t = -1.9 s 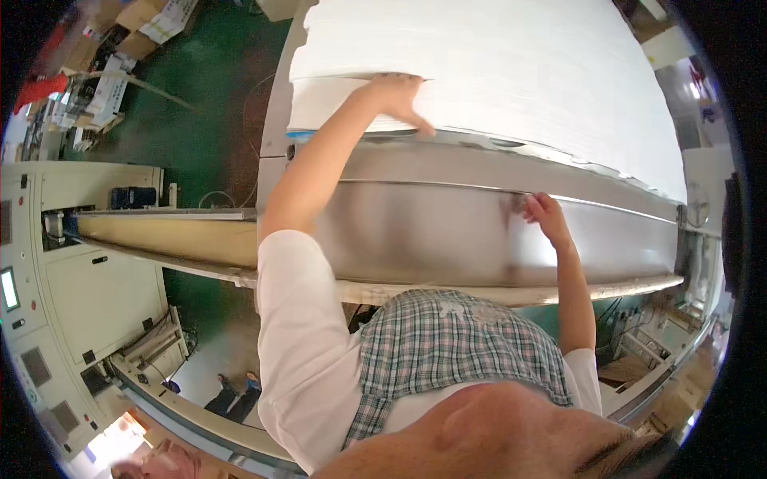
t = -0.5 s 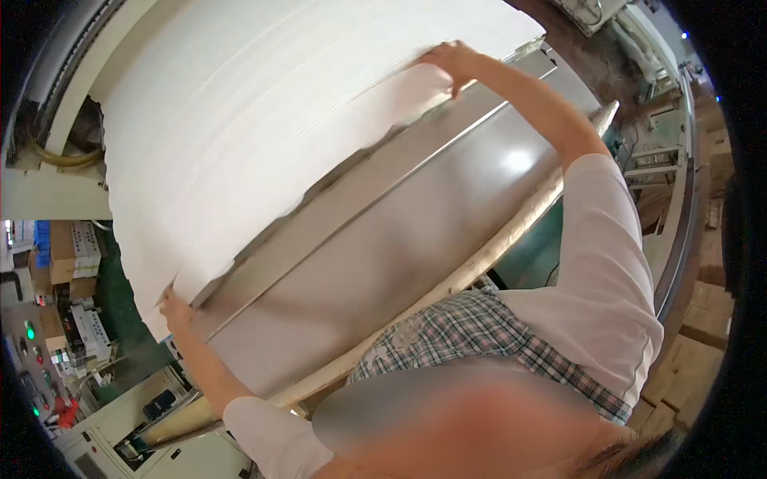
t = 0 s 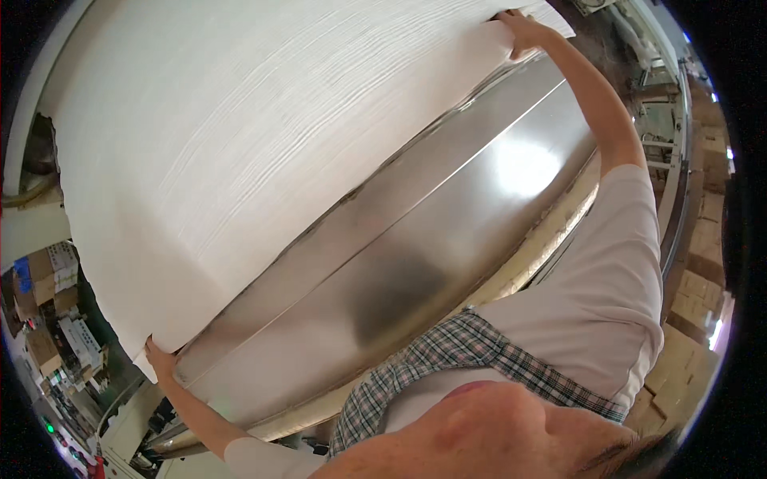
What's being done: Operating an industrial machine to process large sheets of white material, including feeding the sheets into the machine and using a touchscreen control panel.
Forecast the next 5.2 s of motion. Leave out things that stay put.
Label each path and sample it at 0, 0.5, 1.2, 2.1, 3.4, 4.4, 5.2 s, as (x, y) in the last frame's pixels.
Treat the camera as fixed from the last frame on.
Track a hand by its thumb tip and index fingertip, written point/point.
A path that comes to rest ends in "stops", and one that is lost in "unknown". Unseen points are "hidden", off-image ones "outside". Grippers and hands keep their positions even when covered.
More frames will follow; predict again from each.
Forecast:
long stack of white paper sheets: (318, 174) (327, 180) (299, 188) (280, 203) (315, 288) (333, 253) (336, 246)
left hand: (178, 350)/(152, 333) (170, 348)/(150, 334) (168, 334)/(151, 320) (158, 345)/(141, 329) (168, 394)/(146, 389) (183, 346)/(183, 330) (214, 342)/(199, 340)
right hand: (520, 60)/(494, 21) (525, 78)/(499, 25) unknown

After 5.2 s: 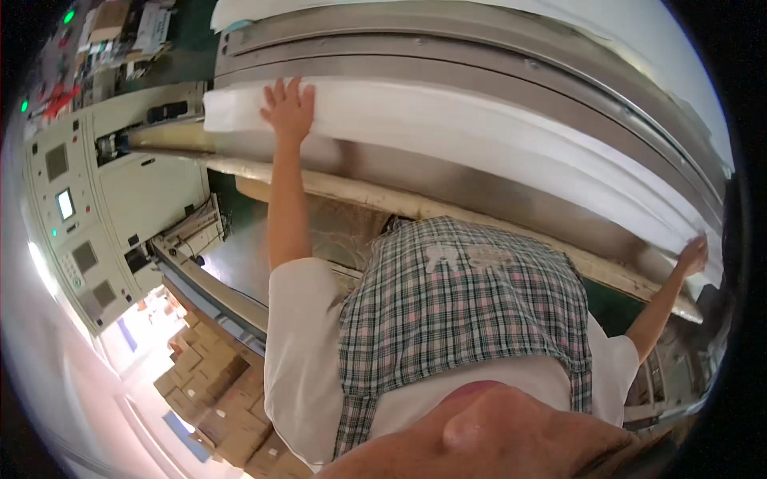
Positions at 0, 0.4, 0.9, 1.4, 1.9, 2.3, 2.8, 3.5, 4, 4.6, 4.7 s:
long stack of white paper sheets: (491, 134) (470, 112) (379, 105) (363, 101) (379, 135) (451, 132) (529, 143) (524, 161) (531, 191) (520, 190) (516, 191)
left hand: (308, 91)/(295, 79) (289, 134)/(288, 125) (341, 140)/(337, 125) (204, 110)/(198, 106) (266, 104)/(266, 105) (245, 110)/(243, 104) (294, 101)/(284, 94) (477, 136)/(484, 116) (526, 185)/(541, 177) (516, 200)/(523, 160) (516, 203)/(522, 163)
right hand: (699, 234)/(703, 231) (669, 194)/(674, 174) (428, 139)/(417, 125) (427, 135)/(416, 119) (474, 150)/(467, 129) (591, 174)/(596, 154) (704, 218)/(708, 208) (681, 209)/(683, 204) (619, 230)/(619, 216) (593, 231)/(587, 200) (592, 229)/(588, 200)

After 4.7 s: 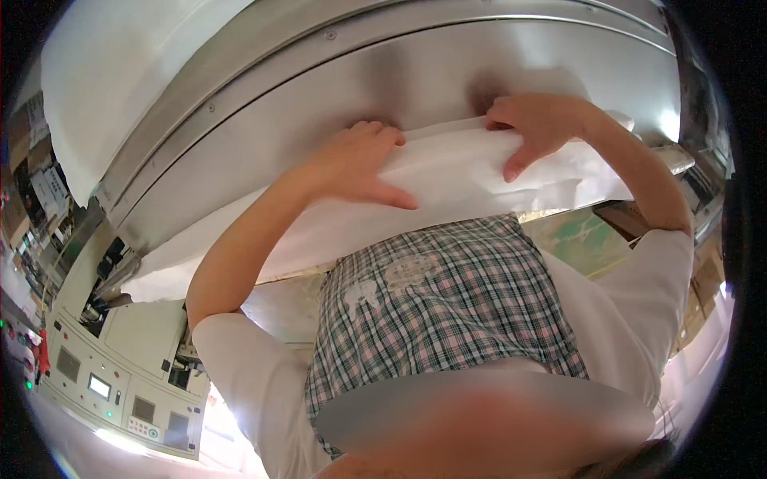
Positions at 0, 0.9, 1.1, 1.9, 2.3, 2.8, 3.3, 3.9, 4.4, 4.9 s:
long stack of white paper sheets: (401, 186) (410, 189) (415, 192) (412, 197) (341, 183) (300, 190) (228, 226) (235, 227) (259, 215) (232, 231)
left hand: (406, 205)/(395, 142) (400, 221)/(389, 164) (401, 224)/(395, 166) (297, 217)/(280, 188) (281, 182)/(274, 178) (199, 219)/(168, 228) (146, 270)/(140, 275) (142, 276)/(138, 273) (164, 237)/(167, 236) (130, 277)/(144, 262)
right hand: (516, 173)/(498, 132) (525, 130)/(528, 115) (549, 107)/(563, 114) (605, 158)/(595, 137) (598, 85)/(599, 78) (645, 81)/(652, 74) (547, 121)/(563, 111) (594, 106)/(616, 103) (598, 100)/(618, 100) (591, 100)/(612, 100)

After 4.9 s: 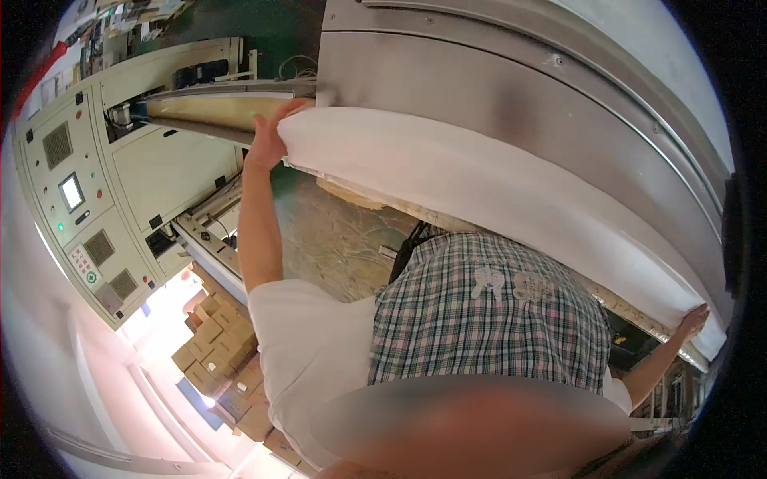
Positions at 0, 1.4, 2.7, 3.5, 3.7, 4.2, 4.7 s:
long stack of white paper sheets: (497, 189) (715, 320) (571, 424) (205, 238) (165, 202) (111, 119) (111, 119)
left hand: (273, 106)/(307, 106) (424, 123)/(403, 107) (543, 208)/(533, 172) (478, 180)/(456, 131) (414, 109)/(403, 84) outside outside/(366, 2)

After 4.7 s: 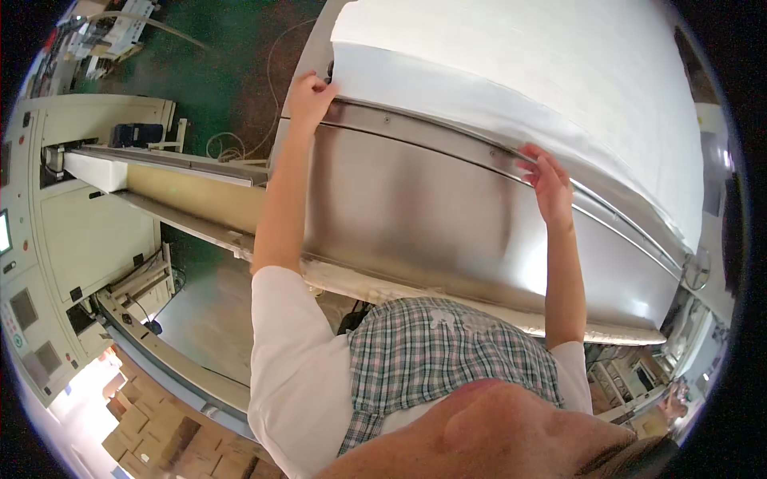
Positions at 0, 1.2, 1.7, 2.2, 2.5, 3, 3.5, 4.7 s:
long stack of white paper sheets: (527, 102) (524, 82) (525, 89) (526, 88) (555, 114) (593, 142) (601, 168) (612, 176)
left hand: (333, 86)/(324, 91) (348, 9)/(354, 13) (469, 91)/(462, 39) (449, 82)/(454, 32) (412, 81)/(416, 30) (347, 75)/(357, 30) (329, 76)/(344, 32) (358, 39)/(353, 4)
right hand: (544, 158)/(532, 144) (561, 177)/(543, 179) (509, 100)/(505, 94) (563, 86)/(562, 85) (600, 134)/(603, 123) (659, 230)/(665, 194) (668, 236)/(676, 212) unknown

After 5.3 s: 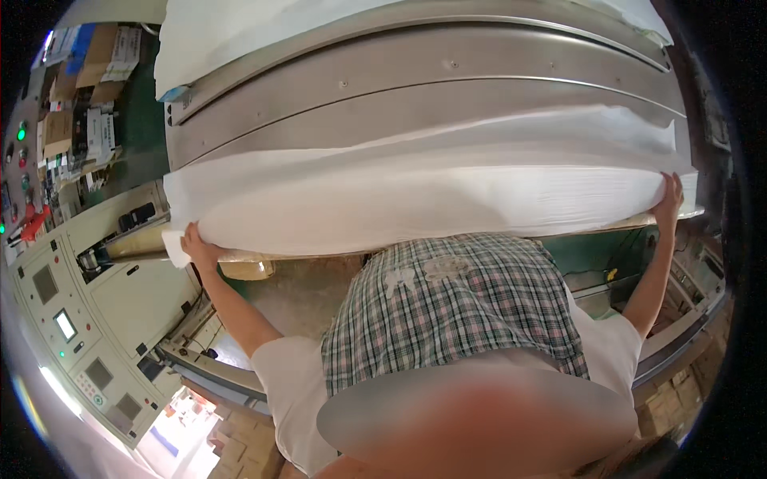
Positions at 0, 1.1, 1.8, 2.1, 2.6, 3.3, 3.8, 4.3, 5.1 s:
long stack of white paper sheets: (431, 198) (441, 151) (419, 142) (349, 152) (297, 164) (345, 170) (392, 144) (442, 129) (376, 146)
left hand: (211, 236)/(195, 221) (207, 176)/(207, 158) (375, 179)/(363, 158) (244, 187)/(228, 175) (168, 199)/(161, 195) (199, 202)/(198, 201) (212, 184)/(210, 182) (251, 170)/(244, 165) (261, 172)/(251, 170)
right hand: (666, 192)/(667, 171) (655, 118)/(651, 101) (527, 153)/(521, 145) (464, 155)/(446, 143) (342, 173)/(322, 168) (396, 189)/(379, 174) (580, 123)/(583, 110) (658, 123)/(658, 113) (617, 90)/(616, 77)

